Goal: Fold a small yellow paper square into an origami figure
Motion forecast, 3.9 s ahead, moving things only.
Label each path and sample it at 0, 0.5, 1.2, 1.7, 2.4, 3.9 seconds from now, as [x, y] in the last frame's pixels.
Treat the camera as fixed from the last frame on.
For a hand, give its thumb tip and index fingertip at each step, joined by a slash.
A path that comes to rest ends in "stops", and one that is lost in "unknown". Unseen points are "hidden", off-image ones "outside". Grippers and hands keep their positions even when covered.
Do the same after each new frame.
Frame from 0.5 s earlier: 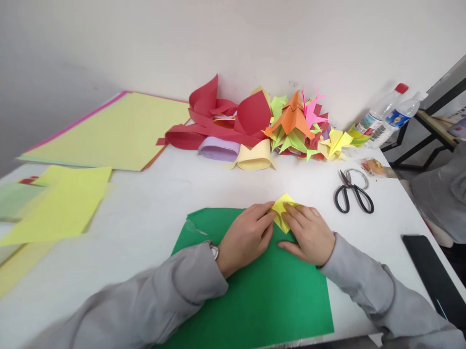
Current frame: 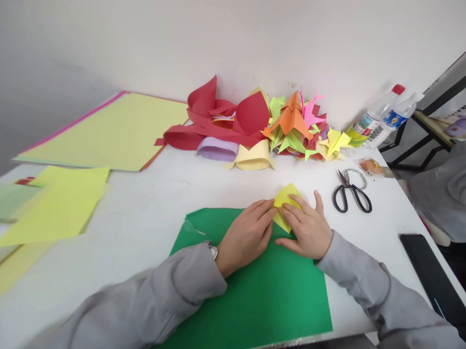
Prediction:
left hand: [271, 221]/[281, 211] [272, 222]/[283, 208] [277, 224]/[280, 203] [276, 224]/[278, 204] [278, 225]/[285, 210] [277, 230]/[289, 216]
right hand: [274, 242]/[277, 211] [275, 239]/[278, 211] [279, 229]/[280, 207] [279, 229]/[282, 201] [280, 227]/[283, 197] [283, 229]/[289, 197]

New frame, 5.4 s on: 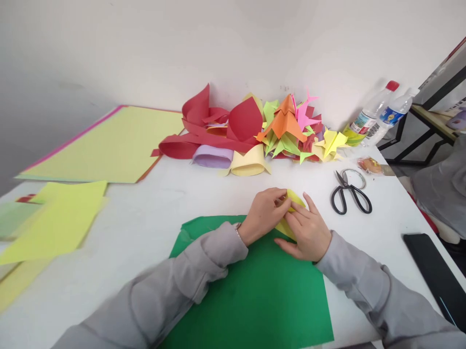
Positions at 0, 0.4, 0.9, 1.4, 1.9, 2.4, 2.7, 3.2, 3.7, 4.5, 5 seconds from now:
left hand: [288, 200]/[288, 207] [290, 193]/[291, 206] [290, 189]/[290, 203] [293, 197]/[294, 196] [291, 192]/[293, 194] [290, 189]/[295, 192] [291, 187]/[295, 194] [292, 195]/[292, 191] [292, 191]/[292, 192] [291, 192]/[291, 191] [290, 187]/[292, 190]
right hand: [276, 240]/[277, 215] [273, 239]/[276, 213] [273, 240]/[275, 214] [273, 239]/[276, 215] [273, 238]/[276, 215] [273, 238]/[278, 220] [273, 238]/[281, 226] stops

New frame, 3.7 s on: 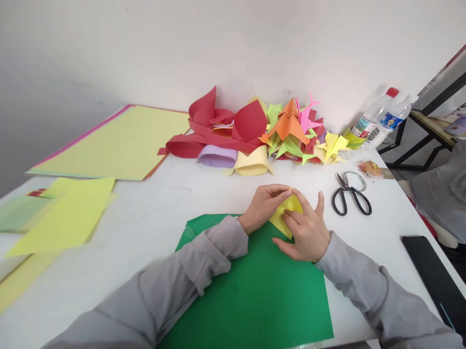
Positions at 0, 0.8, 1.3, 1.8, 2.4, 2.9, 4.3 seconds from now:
left hand: [294, 191]/[294, 193] [294, 192]/[293, 191] [292, 188]/[294, 191] [292, 186]/[293, 190] [278, 205]/[279, 207] [275, 222]/[281, 221] [279, 225]/[284, 222]
right hand: [274, 237]/[282, 224] [274, 237]/[282, 223] [274, 238]/[282, 225] [272, 240]/[277, 219] [275, 241]/[279, 221] [277, 238]/[278, 219] [284, 233]/[281, 217]

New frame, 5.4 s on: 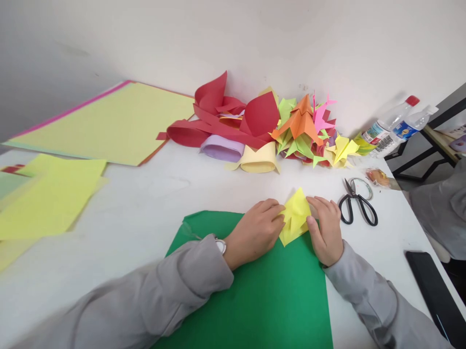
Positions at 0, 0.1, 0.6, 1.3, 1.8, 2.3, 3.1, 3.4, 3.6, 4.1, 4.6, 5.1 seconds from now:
small yellow folded origami paper: [295, 217] [295, 217] [294, 217] [296, 218] [295, 227] [295, 237] [295, 243] stops
left hand: [283, 223]/[282, 225] [282, 223]/[283, 225] [285, 222]/[283, 225] [287, 224]/[290, 228] [289, 214]/[292, 215] [290, 221]/[292, 225] [289, 225]/[285, 237] [291, 227]/[289, 236] stops
right hand: [309, 217]/[306, 200] [310, 215]/[306, 201] [312, 212]/[306, 201] [301, 213]/[301, 203] [306, 214]/[302, 211] [295, 234]/[295, 219] [293, 232]/[292, 233] [291, 234]/[292, 232] [292, 235]/[292, 235] [292, 236]/[293, 236] [295, 235]/[295, 233] [299, 232]/[297, 236]

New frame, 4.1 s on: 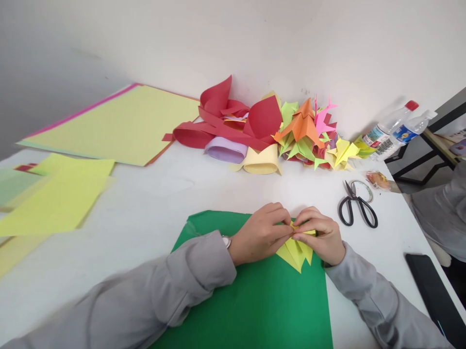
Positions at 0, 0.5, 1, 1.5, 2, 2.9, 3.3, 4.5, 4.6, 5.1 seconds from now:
small yellow folded origami paper: [296, 245] [297, 247] [297, 246] [296, 247] [297, 244] [300, 242] [302, 239] [304, 234] stops
left hand: [294, 230]/[290, 238] [293, 229]/[287, 240] [293, 229]/[288, 238] [293, 229]/[290, 237] [292, 227]/[290, 236] [293, 229]/[292, 228] [290, 224]/[288, 228] [292, 242]/[296, 242] [293, 242]/[301, 237] [294, 246]/[303, 241]
right hand: [293, 236]/[294, 236] [296, 235]/[296, 233] [300, 233]/[298, 236] [293, 234]/[295, 237] [298, 233]/[297, 233] [300, 225]/[300, 227] [301, 220]/[301, 224] [305, 211]/[302, 206] [305, 210]/[302, 206] [317, 205]/[306, 207]

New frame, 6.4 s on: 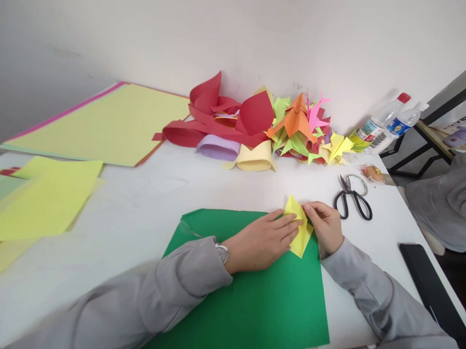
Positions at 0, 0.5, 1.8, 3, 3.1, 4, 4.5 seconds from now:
left hand: [292, 247]/[300, 233] [290, 246]/[298, 229] [289, 251]/[295, 212] [289, 250]/[291, 216] [288, 249]/[291, 216] [286, 243]/[292, 211] [287, 243]/[292, 208]
right hand: [305, 207]/[301, 211] [302, 209]/[297, 205] [299, 210]/[292, 204] [294, 216]/[289, 204] stops

